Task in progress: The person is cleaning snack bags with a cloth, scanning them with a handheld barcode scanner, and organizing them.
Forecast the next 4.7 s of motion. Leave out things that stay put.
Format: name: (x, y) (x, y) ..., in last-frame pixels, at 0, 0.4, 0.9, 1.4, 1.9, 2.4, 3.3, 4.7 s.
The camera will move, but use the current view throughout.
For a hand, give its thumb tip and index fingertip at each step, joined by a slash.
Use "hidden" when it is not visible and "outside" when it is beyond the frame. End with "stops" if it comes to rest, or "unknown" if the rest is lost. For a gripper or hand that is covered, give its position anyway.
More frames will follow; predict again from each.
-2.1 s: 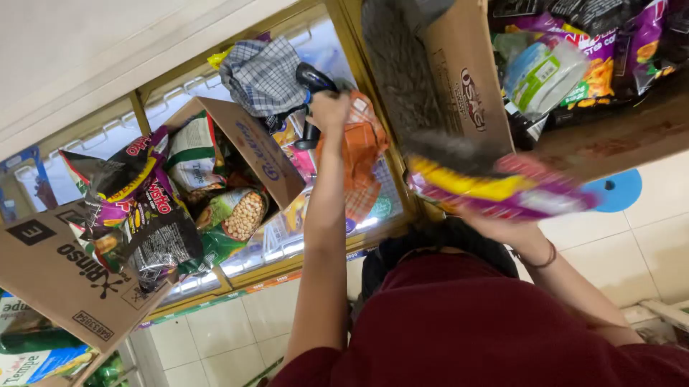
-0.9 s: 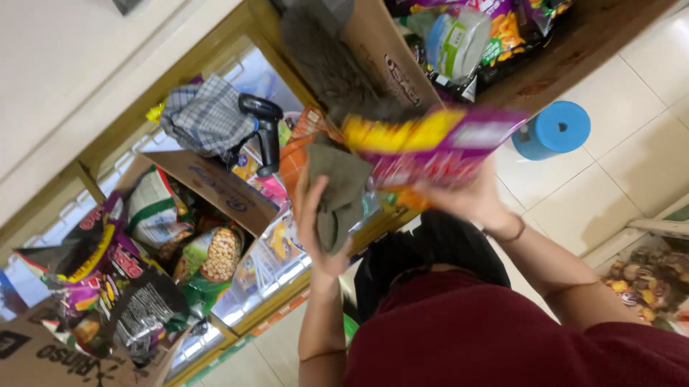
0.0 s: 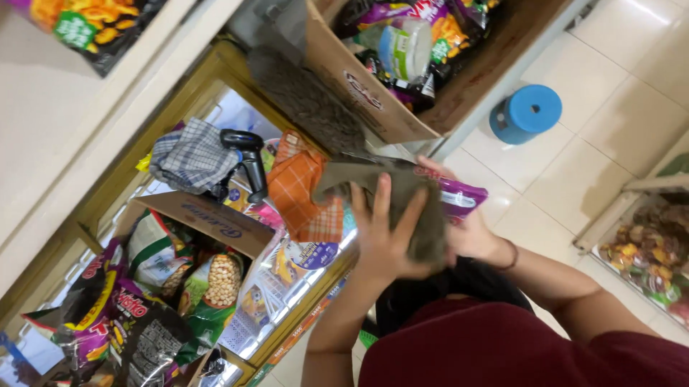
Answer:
purple Twistko snack bag: (447, 196) (489, 162) (600, 194) outside (632, 176) (610, 201) (665, 223) (441, 155)
olive-gray cloth: (390, 204) (409, 193) (485, 144) (503, 232) (455, 201) (512, 171) (553, 167) (458, 167)
left hand: (446, 252)/(414, 199) (442, 217)/(446, 180) (595, 193)/(575, 119) (532, 252)/(568, 251) (579, 210)/(578, 177) (635, 247)/(677, 144) (654, 220)/outside (474, 212)/(474, 169)
right hand: (429, 208)/(430, 158) (546, 156)/(522, 132) (605, 218)/(590, 148) outside outside (612, 222)/(651, 194) (585, 233)/(641, 207) (505, 170)/(480, 125)

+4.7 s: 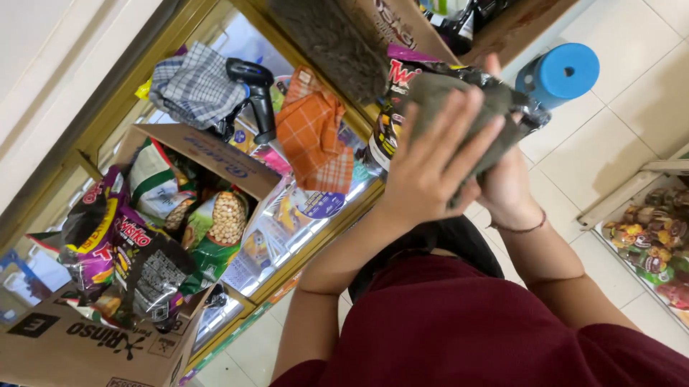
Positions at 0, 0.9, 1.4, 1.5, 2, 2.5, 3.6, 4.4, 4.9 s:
purple Twistko snack bag: (441, 97) (527, 140) (548, 131) (540, 129) (473, 133) (464, 120) (398, 101) (384, 111) (392, 132)
olive-gray cloth: (463, 120) (304, 4) hidden hidden hidden hidden hidden hidden hidden
orange checked cloth: (312, 131) (312, 131) (312, 131) (312, 131) (316, 105) (397, 135) (339, 171) (341, 161) (325, 156)
left hand: (470, 162)/(476, 112) (313, 18)/outside unknown
right hand: (510, 113)/(490, 64) (602, 136)/(574, 117) (611, 143)/(590, 119) (610, 138)/(585, 111) (485, 147)/(492, 121) (445, 166)/(428, 138) (479, 133)/(434, 80) (428, 128)/(413, 80) (454, 101)/(428, 69)

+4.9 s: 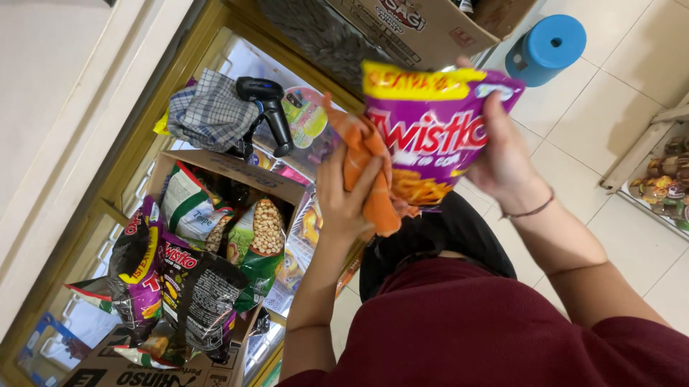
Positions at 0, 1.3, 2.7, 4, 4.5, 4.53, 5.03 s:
purple Twistko snack bag: (431, 131) (420, 98) outside (218, 168) (72, 97) (33, 104) (14, 45)
orange checked cloth: (366, 167) (316, 196) stops
black handheld barcode scanner: (268, 109) (268, 109) (305, 171) hidden (293, 166) stops
left hand: (403, 195)/(375, 153) (359, 179)/(354, 152) (318, 201)/(318, 195) (290, 218)/(180, 213) (74, 134)/outside (56, 120)/outside (29, 68)/outside
right hand: (498, 89)/(458, 62) (453, 151)/(413, 117) outside (320, 202)/(292, 134) (127, 69)/(120, 35) unknown

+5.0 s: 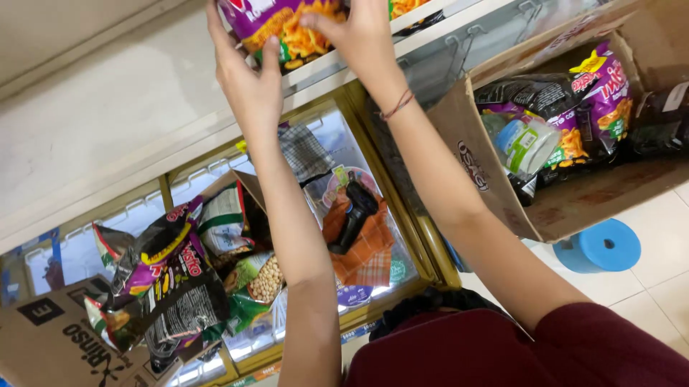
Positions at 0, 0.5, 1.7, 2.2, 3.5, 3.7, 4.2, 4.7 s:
purple Twistko snack bag: (282, 27) (299, 3) (391, 51) stops
purple Twistko snack bag: (603, 91) (603, 91) hidden (646, 228) (687, 246) (661, 230) (688, 268) outside
left hand: (274, 43)/(208, 2) (289, 44)/(233, 1) (528, 178)/(523, 150) (541, 168)/(547, 154) (426, 228)/(428, 217) (404, 250)/(404, 242) (419, 259)/(422, 251) (461, 213)/(465, 205)
right hand: (309, 18)/outside (366, 2)/outside unknown

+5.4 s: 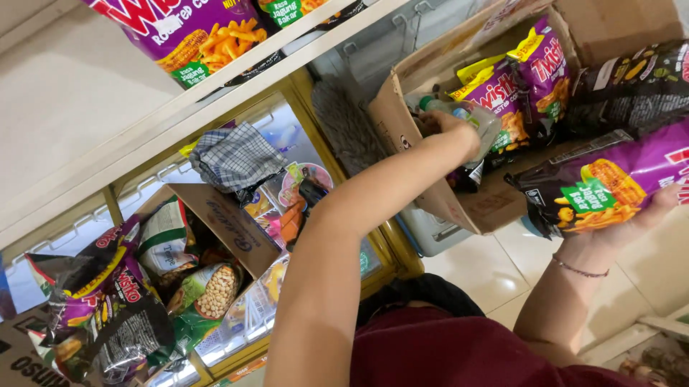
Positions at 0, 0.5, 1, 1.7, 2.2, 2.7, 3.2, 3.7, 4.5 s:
purple Twistko snack bag: (608, 181) (503, 211) (403, 201) (310, 259) (284, 282) (326, 255) (296, 261) (306, 241) (280, 236)
olive-gray cloth: hidden (422, 157) (305, 271) (237, 315) (251, 272) (268, 293) (190, 279) (287, 316) (266, 291)
left hand: (492, 128)/(496, 110) (416, 217)/(412, 153) (328, 307)/(330, 281) (256, 312)/(226, 286) (270, 286)/(257, 255) (281, 326)/(271, 288) (208, 298)/(161, 262) (289, 336)/(296, 324) (273, 338)/(286, 332)
right hand: (671, 194)/(650, 154) (500, 229)/(524, 175) (408, 224)/(423, 181) (307, 274)/(318, 237) (298, 298)/(296, 258) (365, 259)/(352, 227) (301, 280)/(290, 248) (368, 247)/(335, 215) (296, 266)/(317, 198)

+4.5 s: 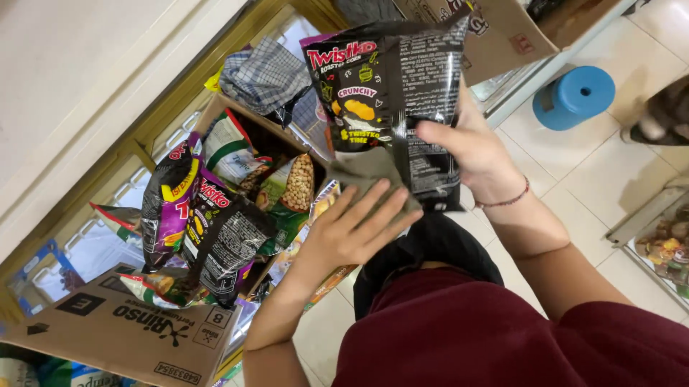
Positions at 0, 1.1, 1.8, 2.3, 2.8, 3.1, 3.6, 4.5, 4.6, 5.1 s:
purple Twistko snack bag: (393, 108) (518, 124) (676, 155) outside (667, 147) (593, 175) (560, 183) (540, 186) (542, 185) (514, 182)
olive-gray cloth: (371, 177) (476, 116) (540, 163) (677, 154) (499, 173) (345, 102) (334, 106) stops
orange checked cloth: (369, 159) (369, 159) (369, 159) (369, 159) (369, 159) (369, 159) (369, 159) (369, 159) (369, 159) (427, 118)
black handheld barcode scanner: (376, 114) (376, 114) (376, 114) (376, 114) (376, 114) (376, 114) (387, 92) (341, 76) (354, 69) (354, 69)
left hand: (390, 220)/(413, 205) (502, 164)/(511, 106) (534, 171)/(561, 147) (669, 221)/outside (488, 196)/(503, 193) (353, 117)/(351, 85) (383, 142)/(373, 116) (347, 104)/(323, 80) (374, 106)/(353, 75) (429, 127)/(416, 94)
right hand: (426, 129)/(427, 62) (500, 168)/(525, 110) outside outside/(668, 145) outside (658, 188)/(650, 160) (617, 182)/(590, 166) (592, 183)/(574, 167) (595, 181)/(576, 165) (543, 191)/(520, 193)

